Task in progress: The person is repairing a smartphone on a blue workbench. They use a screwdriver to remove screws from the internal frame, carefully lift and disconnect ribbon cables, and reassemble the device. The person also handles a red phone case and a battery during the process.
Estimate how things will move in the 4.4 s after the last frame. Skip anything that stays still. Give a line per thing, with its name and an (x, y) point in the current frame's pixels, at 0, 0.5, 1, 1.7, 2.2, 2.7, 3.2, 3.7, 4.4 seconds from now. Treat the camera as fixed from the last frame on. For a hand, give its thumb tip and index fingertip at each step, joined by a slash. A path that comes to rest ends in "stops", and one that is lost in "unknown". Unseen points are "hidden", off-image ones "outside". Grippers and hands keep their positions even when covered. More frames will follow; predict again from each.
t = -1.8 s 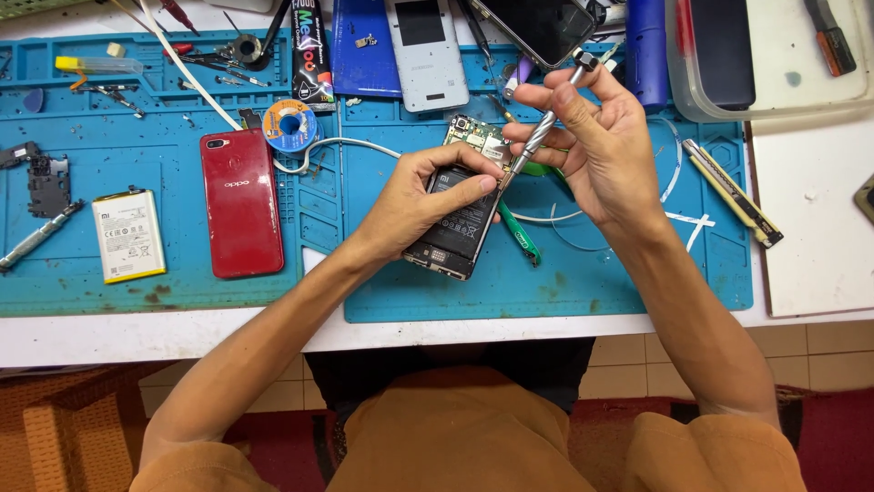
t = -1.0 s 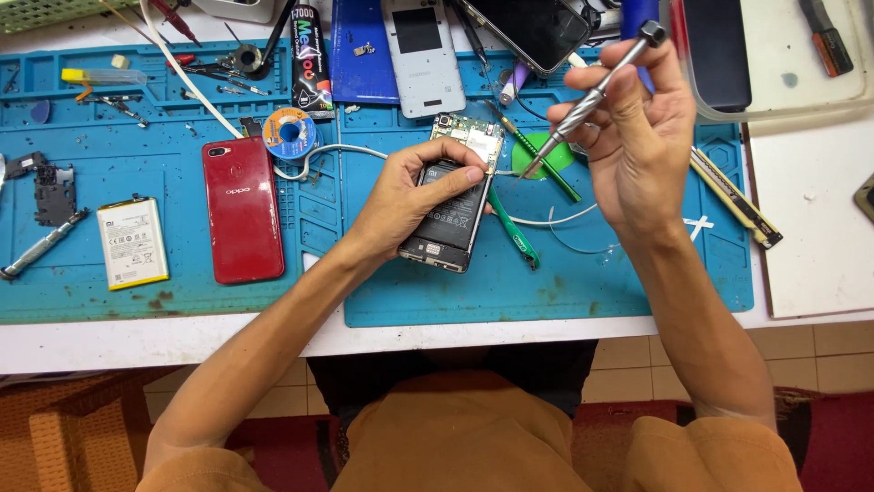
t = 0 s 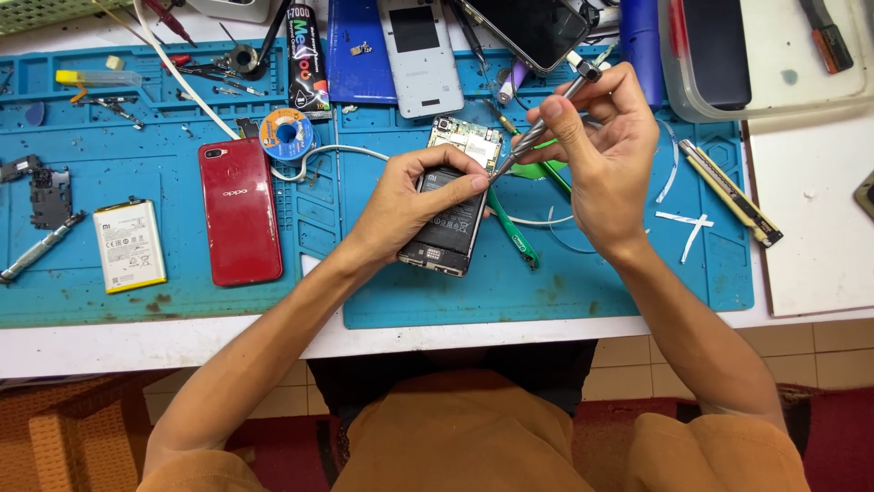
silver precision screwdriver: (544, 124) (581, 117) (556, 152) (562, 146) (562, 147) (568, 131) (529, 157) (520, 161) (514, 164)
left hand: (485, 181)/(482, 178) (471, 164)/(469, 165) (465, 160)/(462, 163) (465, 160)/(462, 163) (466, 162)/(463, 162) (467, 157)/(471, 149) (467, 159)/(458, 89) (465, 163)/(463, 97) (463, 163)/(470, 106)
right hand: (551, 98)/(576, 103) (607, 95)/(618, 88) (574, 149)/(600, 138) (585, 137)/(616, 131) (588, 139)/(618, 139) (580, 121)/(611, 114) (537, 162)/(573, 157) (535, 162)/(567, 156) (516, 168)/(551, 159)

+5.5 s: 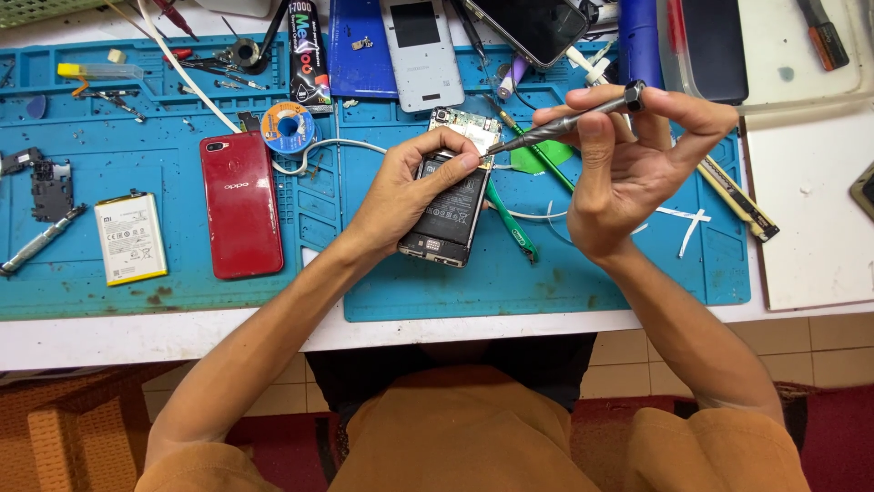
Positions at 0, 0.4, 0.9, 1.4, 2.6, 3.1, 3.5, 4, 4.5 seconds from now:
silver precision screwdriver: (563, 126) (555, 127) (530, 150) (520, 159) (527, 157) (521, 170) (510, 162) stops
left hand: (475, 159)/(472, 161) (472, 157)/(469, 160) (463, 149)/(479, 124) (464, 150)/(485, 131) (465, 156)/(487, 122) (464, 156)/(477, 117) (459, 149)/(472, 106) (462, 156)/(475, 115) (460, 155)/(474, 116)
right hand: (592, 109)/(646, 104) (577, 115)/(641, 102) (546, 154)/(581, 146) (544, 164)/(563, 153) (502, 180)/(558, 142) (509, 173)/(559, 159) (510, 165)/(538, 161) (509, 151)/(530, 148) (500, 158)/(530, 149)

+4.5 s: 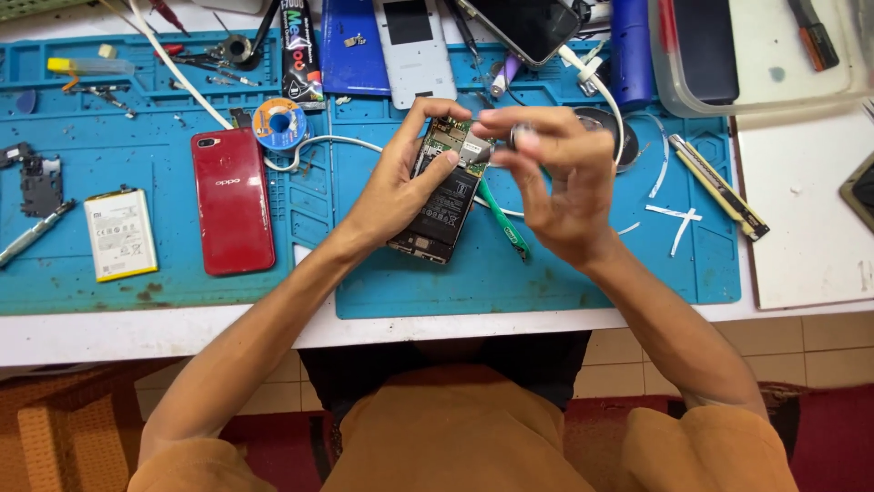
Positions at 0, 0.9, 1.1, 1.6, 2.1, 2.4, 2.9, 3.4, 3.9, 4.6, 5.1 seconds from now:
opened smartphone with exposed battery and circuit board: (441, 189) (290, 69) (268, 63) (266, 61) (291, 74) (295, 74) (345, 104) (420, 165) stops
silver precision screwdriver: (497, 148) (493, 128) (468, 144) (472, 140) (468, 151) (491, 137) (521, 109) (521, 103) (519, 108) (522, 117) (532, 118)
left hand: (450, 149)/(464, 109) (258, 32)/outside (239, 24)/outside (241, 23)/outside (262, 37)/outside (267, 39)/(281, 8) (335, 64)/(345, 48) (447, 138)/(448, 140) (454, 149)/(459, 151) (450, 149)/(443, 149) (432, 123)/(427, 138)
right hand: (489, 151)/(518, 141) (489, 124)/(497, 110) (464, 149)/(467, 134) (469, 138)/(472, 124) (461, 154)/(460, 142) (485, 130)/(491, 122) (534, 91)/(534, 73) (546, 78)/(537, 63) (539, 79)/(545, 88) (531, 103)/(548, 96) (552, 113)/(577, 102)

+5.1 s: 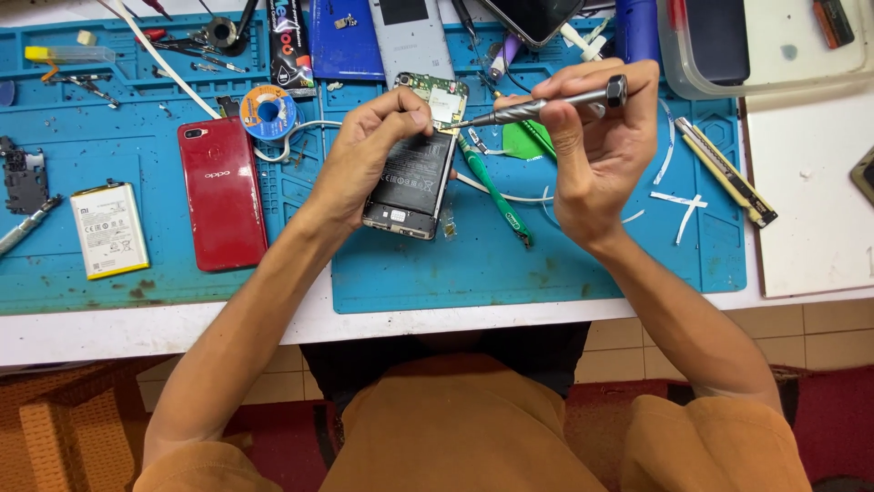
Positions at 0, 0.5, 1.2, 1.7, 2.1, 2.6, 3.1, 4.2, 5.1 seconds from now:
opened smartphone with exposed battery and circuit board: (417, 157) (421, 162) (422, 164) (438, 184) (448, 200) (447, 202) (450, 201) (427, 163) (378, 118)
silver precision screwdriver: (533, 108) (530, 106) (538, 98) (533, 129) (484, 155) (475, 158) (473, 152) (575, 71) (499, 139)
left hand: (427, 114)/(423, 129) (438, 120)/(434, 131) (441, 123)/(434, 135) (466, 169)/(441, 72) (474, 194)/(480, 112) (470, 186)/(477, 111) (482, 189)/(484, 114) (445, 155)/(433, 73) (381, 84)/(343, 13)
right hand: (554, 102)/(580, 90) (549, 100)/(573, 91) (552, 90)/(578, 82) (549, 125)/(603, 126) (488, 163)/(524, 156) (484, 165)/(512, 160) (465, 177)/(510, 151) (560, 70)/(564, 39) (478, 155)/(495, 158)

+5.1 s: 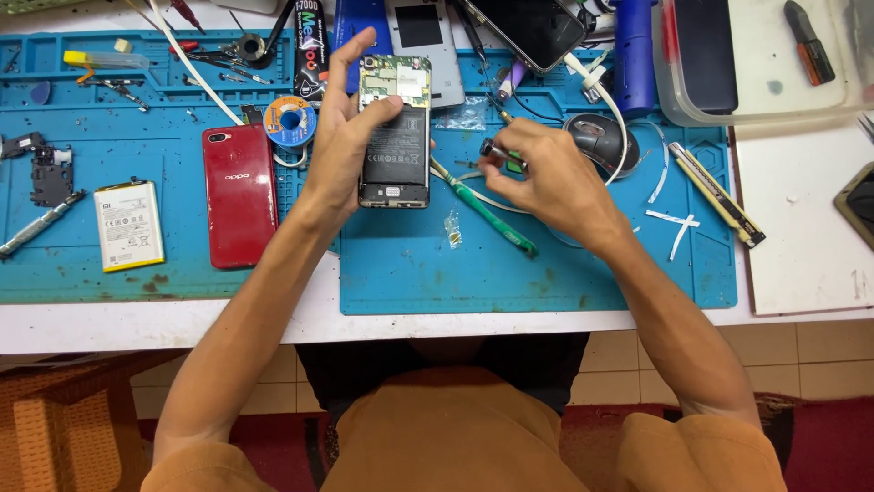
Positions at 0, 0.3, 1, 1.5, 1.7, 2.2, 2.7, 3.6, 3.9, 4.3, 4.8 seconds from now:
opened smartphone with exposed battery and circuit board: (395, 131) (383, 126) (291, 73) (390, 143) (410, 153) (390, 133) (395, 138) (407, 147) (405, 145) (413, 153) (443, 190)
silver precision screwdriver: (505, 156) (502, 185) (490, 186) (514, 150) (504, 155) (529, 80) (491, 65) (514, 85) (513, 89) (518, 103) (517, 128)
left hand: (400, 100)/(368, 36) (386, 93)/(355, 30) (272, 29)/outside (403, 102)/(409, 65) (407, 140)/(396, 52) (382, 123)/(345, 33) (402, 105)/(408, 87) (439, 125)/(437, 104) (436, 123)/(432, 119) (448, 137)/(443, 136) (474, 175)/(471, 87)
right hand: (485, 170)/(501, 173) (478, 206)/(481, 208) (483, 196)/(481, 189) (485, 155)/(504, 158) (487, 170)/(508, 164) (530, 83)/(541, 69) (502, 73)/(511, 63) (540, 75)/(545, 67) (536, 81)/(543, 71) (530, 88)/(546, 88) (521, 136)/(572, 124)

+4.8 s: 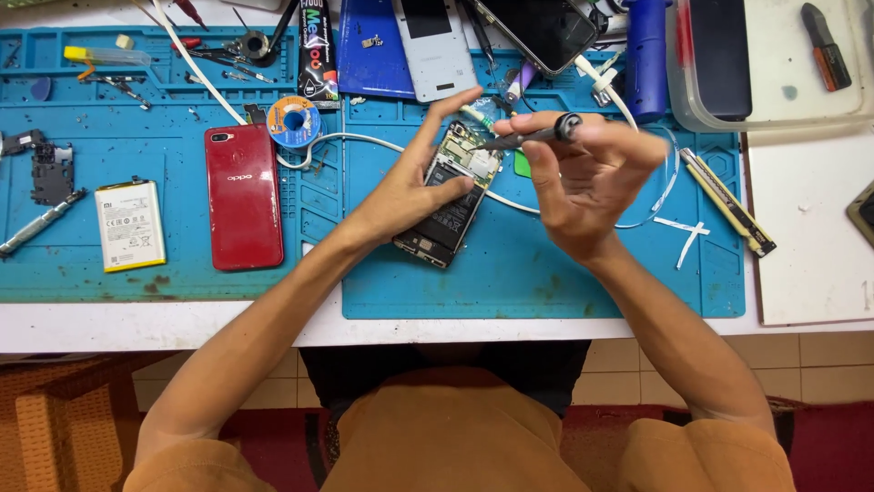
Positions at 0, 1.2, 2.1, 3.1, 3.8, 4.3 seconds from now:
opened smartphone with exposed battery and circuit board: (448, 195) (451, 199) (451, 199) (417, 154) (425, 167) (444, 189)
silver precision screwdriver: (526, 137) (496, 144) (497, 142) (498, 157) (500, 165) (524, 165)
left hand: (480, 181)/(479, 91) (485, 185)/(477, 93) (480, 185)/(472, 88) (422, 112)/(382, 40) (437, 127)/(450, 93) (467, 155)/(478, 171)
right hand: (530, 144)/(584, 135) (514, 145)/(534, 134) (512, 143)/(533, 138) (498, 171)/(488, 148) (492, 180)/(496, 165) (490, 142)/(479, 148)

